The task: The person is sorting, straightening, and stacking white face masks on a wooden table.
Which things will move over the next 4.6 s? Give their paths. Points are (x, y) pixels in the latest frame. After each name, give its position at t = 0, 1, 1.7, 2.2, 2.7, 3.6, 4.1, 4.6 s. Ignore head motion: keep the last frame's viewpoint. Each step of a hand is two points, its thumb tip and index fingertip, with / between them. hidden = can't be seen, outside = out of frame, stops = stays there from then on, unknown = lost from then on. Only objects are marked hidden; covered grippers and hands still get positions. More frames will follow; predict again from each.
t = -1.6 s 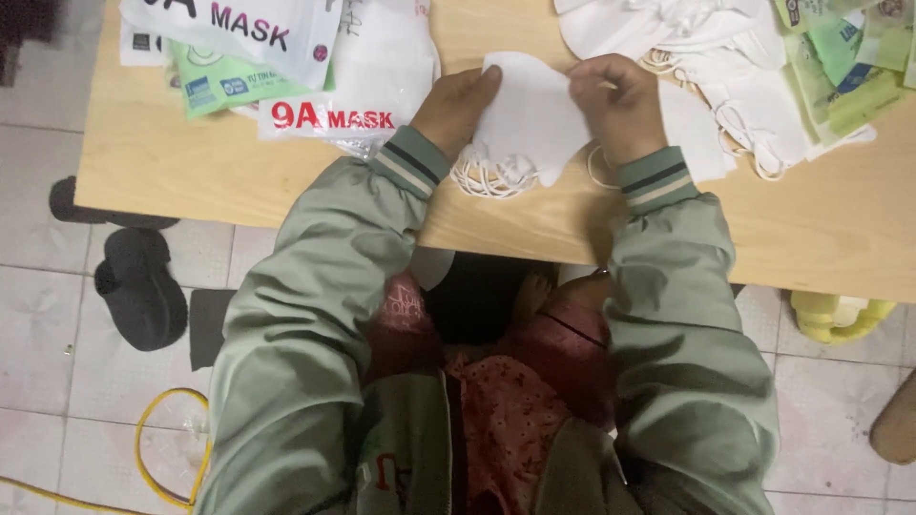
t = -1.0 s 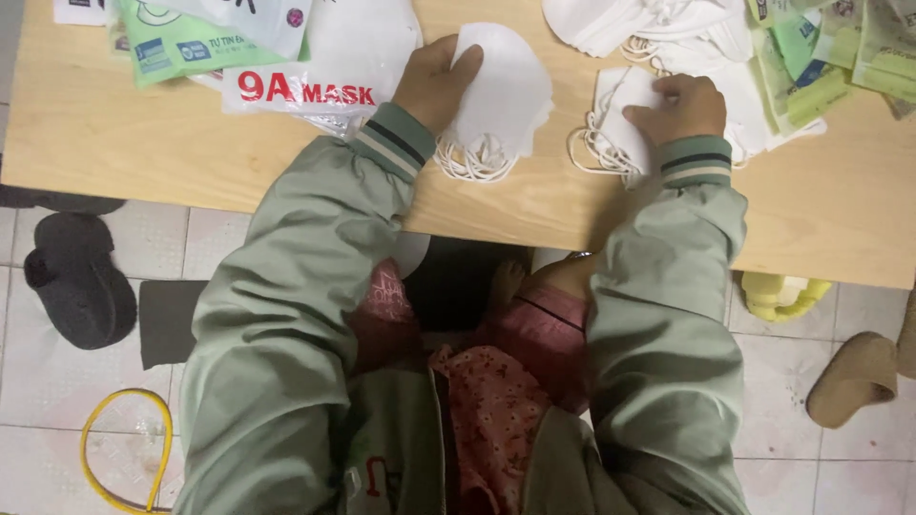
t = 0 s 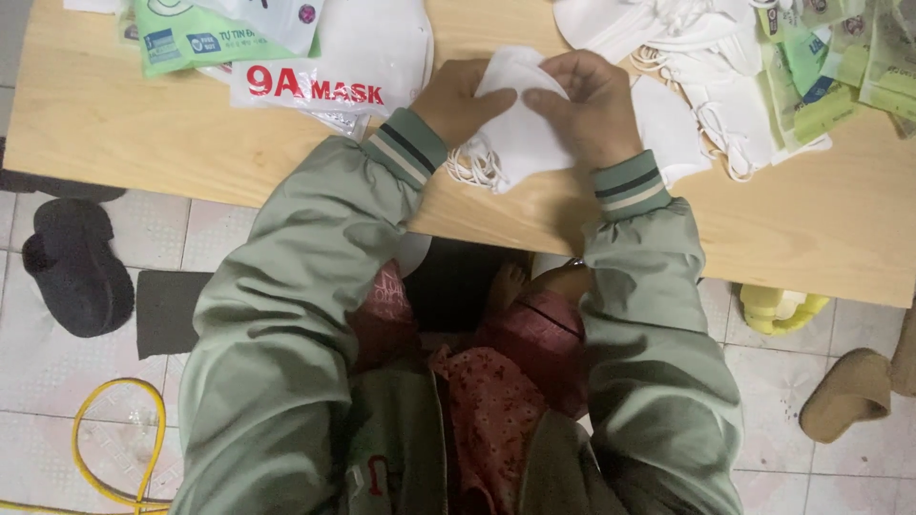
stack of white face masks: (495, 136) (504, 102) (483, 110) (500, 109) (503, 113) (504, 106) (499, 121) (504, 115)
white face mask: (667, 129) (643, 120) (572, 100) hidden hidden hidden hidden hidden
white face mask: hidden hidden hidden (633, 120) (635, 118) (639, 107) (532, 88) (521, 91)
left hand: (511, 86)/(518, 87) (478, 53)/(495, 42) (503, 53)/(504, 62) (487, 64)/(468, 59) (478, 72)/(470, 78) (482, 47)/(486, 54) (490, 46)/(460, 80) (488, 52)/(494, 69)
right hand: (527, 89)/(540, 76) (665, 115)/(685, 97) (580, 98)/(588, 68) (645, 102)/(664, 87) (647, 118)/(670, 94) (668, 103)/(678, 100) (546, 86)/(550, 44) (535, 74)/(553, 59)

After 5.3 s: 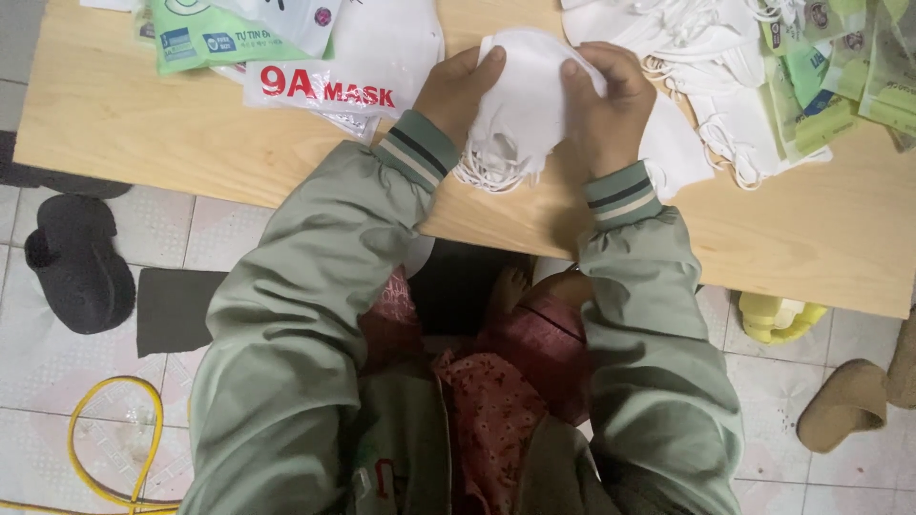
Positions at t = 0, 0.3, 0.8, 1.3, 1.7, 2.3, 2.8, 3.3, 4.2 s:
stack of white face masks: (511, 120) (500, 120) (509, 125) (522, 110) (521, 110) (518, 108) (518, 117) (517, 114) (491, 127)
white face mask: (530, 92) (572, 65) (526, 99) hidden hidden hidden hidden hidden hidden
white face mask: (673, 140) (673, 140) (673, 140) (673, 140) (648, 139) (613, 125) hidden hidden hidden
white face mask: hidden hidden hidden hidden hidden hidden hidden (656, 131) (546, 109)
left hand: (499, 50)/(520, 63) (496, 50)/(501, 74) (492, 46)/(505, 74) (492, 70)/(522, 55) (493, 65)/(518, 60) (500, 63)/(517, 58) (509, 72)/(492, 91) (488, 71)/(504, 25) (512, 56)/(522, 66)
right hand: (568, 63)/(575, 51) (621, 45)/(626, 49) (559, 79)/(561, 83) (666, 93)/(677, 90) (655, 133)/(686, 123) (669, 87)/(686, 84) (600, 67)/(607, 69) (659, 133)/(692, 119) (573, 80)/(582, 69)

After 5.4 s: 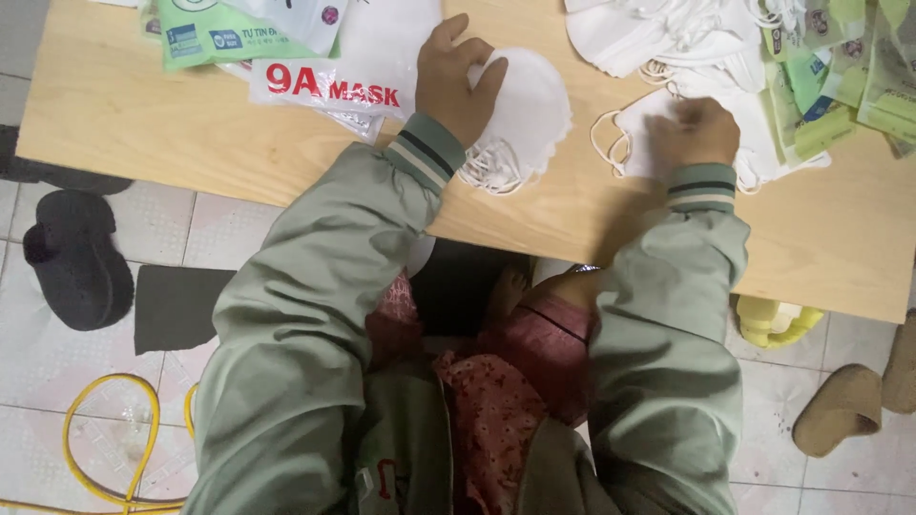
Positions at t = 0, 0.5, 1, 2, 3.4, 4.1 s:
stack of white face masks: (518, 117) (526, 103) (516, 111) (523, 111) (526, 128) (633, 138)
white face mask: (647, 132) (646, 127) (607, 124) hidden hidden hidden
white face mask: hidden hidden hidden (641, 117) (457, 29) (522, 82)
left hand: (499, 63)/(490, 68) (489, 46)/(482, 55) (510, 60)/(506, 77) (498, 57)/(501, 24) outside (500, 49)/(502, 53)
right hand: (658, 115)/(668, 112) (677, 124)/(679, 117) (635, 92)/(634, 85) (655, 132)/(680, 123) (475, 156)/(462, 116) (692, 101)/(702, 83)

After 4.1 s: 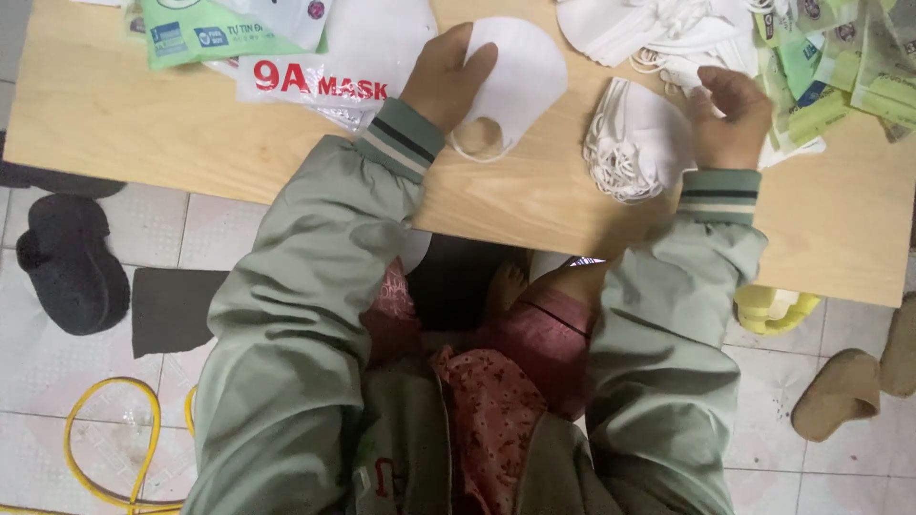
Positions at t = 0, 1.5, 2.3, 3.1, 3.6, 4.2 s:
white face mask: (512, 79) (509, 87) (503, 88) (493, 114) (514, 100) (515, 102)
white face mask: hidden (638, 121) (636, 120) (537, 118) hidden hidden
left hand: (489, 45)/(491, 50) (497, 51)/(500, 67) (493, 52)/(499, 64) (517, 69)/(519, 87) (503, 59)/(483, 85) (504, 61)/(508, 77)
right hand: (684, 94)/(694, 76) (645, 125)/(663, 111) (653, 125)/(667, 115) (546, 103)/(560, 88) (657, 88)/(678, 75) (642, 123)/(659, 108)

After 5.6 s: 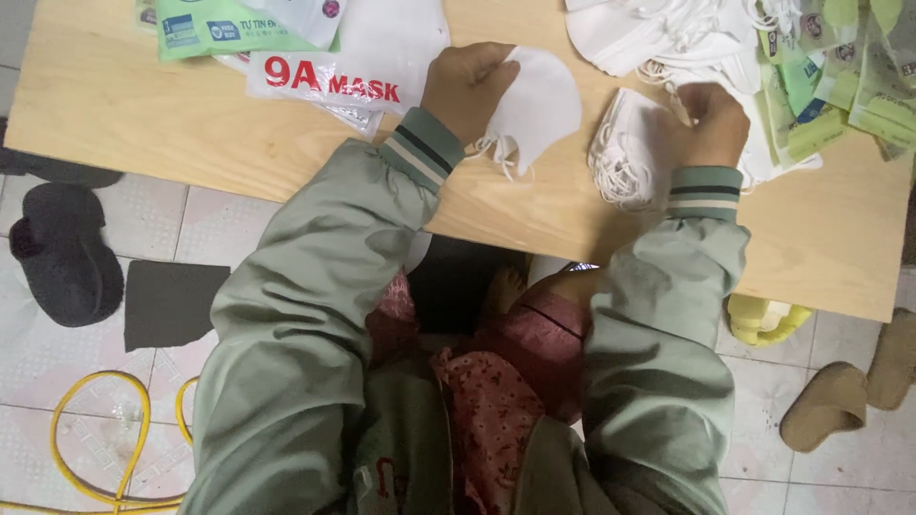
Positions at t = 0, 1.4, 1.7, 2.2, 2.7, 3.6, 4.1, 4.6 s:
white face mask: (530, 106) (512, 126) (532, 109) (531, 105) (532, 105) (511, 135) (527, 102) (517, 102)
white face mask: (638, 134) (547, 123) hidden hidden hidden hidden hidden hidden
white face mask: hidden hidden hidden (636, 129) (635, 128) (542, 126) hidden hidden
left hand: (514, 66)/(511, 83) (534, 76)/(541, 79) (519, 71)/(527, 57) (516, 67)/(523, 55) (518, 67)/(525, 59) (536, 76)/(547, 79) (507, 60)/(518, 46) (493, 60)/(501, 39)
right hand: (660, 106)/(677, 95) (537, 107)/(563, 102) (581, 87)/(606, 80) (637, 130)/(661, 108) (646, 129)/(660, 120) (540, 106)/(568, 101) (650, 107)/(667, 99) (646, 131)/(669, 107)

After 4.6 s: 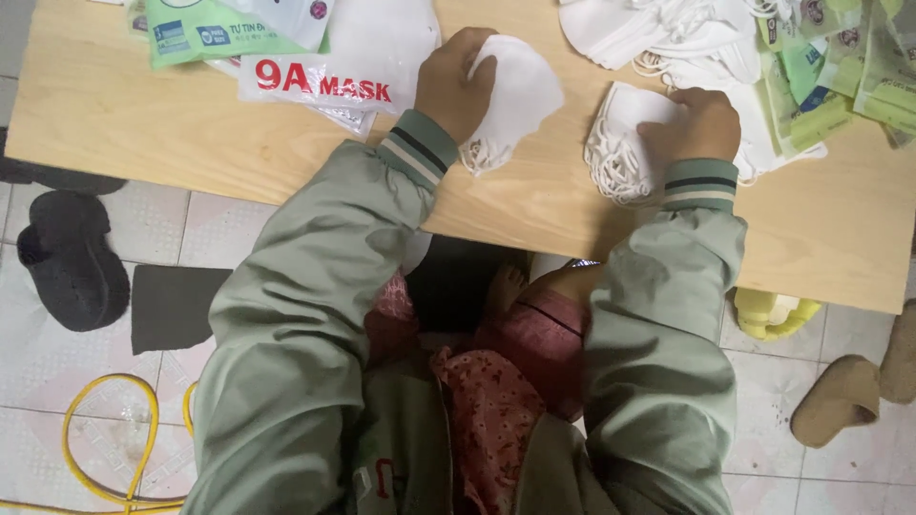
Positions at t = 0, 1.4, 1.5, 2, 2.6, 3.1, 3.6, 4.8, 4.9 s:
white face mask: (512, 100) (515, 117) (513, 117) (518, 118) (507, 110) (509, 124) (512, 99) stops
white face mask: (635, 123) (521, 114) hidden hidden hidden hidden hidden hidden hidden
white face mask: hidden (634, 125) (634, 126) (612, 126) (576, 123) (544, 118) (535, 84) hidden hidden
left hand: (487, 58)/(495, 36) (502, 72)/(504, 75) (500, 71)/(502, 70) (513, 69)/(516, 70) (503, 53)/(512, 53) (511, 49)/(522, 86) (477, 32)/(489, 31) (479, 50)/outside (479, 55)/(488, 0)
right hand: (646, 125)/(669, 100) (638, 127)/(664, 105) (639, 126)/(666, 104) (639, 97)/(655, 86) (603, 90)/(614, 85) (565, 87)/(581, 84) (572, 104)/(584, 95) (642, 128)/(670, 113) (644, 130)/(668, 120)

